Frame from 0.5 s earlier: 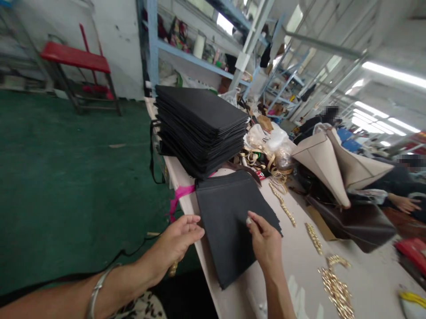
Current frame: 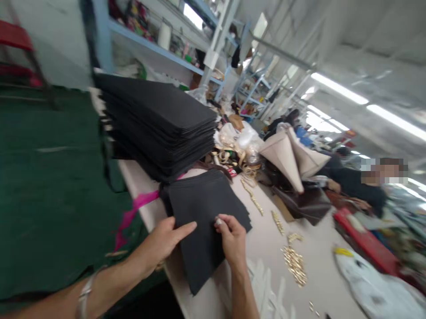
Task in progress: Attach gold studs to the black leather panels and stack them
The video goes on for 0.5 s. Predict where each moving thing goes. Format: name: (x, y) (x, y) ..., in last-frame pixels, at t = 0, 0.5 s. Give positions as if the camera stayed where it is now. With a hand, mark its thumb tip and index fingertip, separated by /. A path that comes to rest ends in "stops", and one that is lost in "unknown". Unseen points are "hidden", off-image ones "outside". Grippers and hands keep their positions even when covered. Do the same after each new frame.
black leather panel: (205, 229) (225, 280)
small gold-handled tool: (159, 266) (176, 295)
left hand: (198, 224)/(191, 230) (218, 266)/(209, 264)
right hand: (218, 220)/(216, 219) (235, 266)/(234, 261)

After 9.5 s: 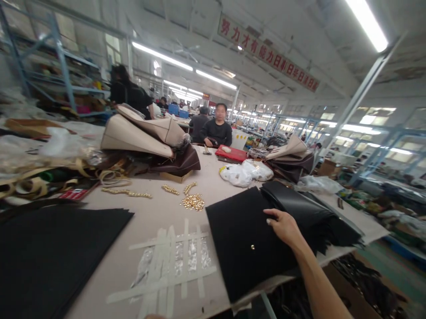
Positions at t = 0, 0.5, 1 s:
black leather panel: (248, 241) (256, 243) (247, 247)
gold stud: (253, 247) (267, 248) hidden
right hand: (270, 220)/(264, 211) (276, 231)/(281, 232) (253, 227)/(254, 222)

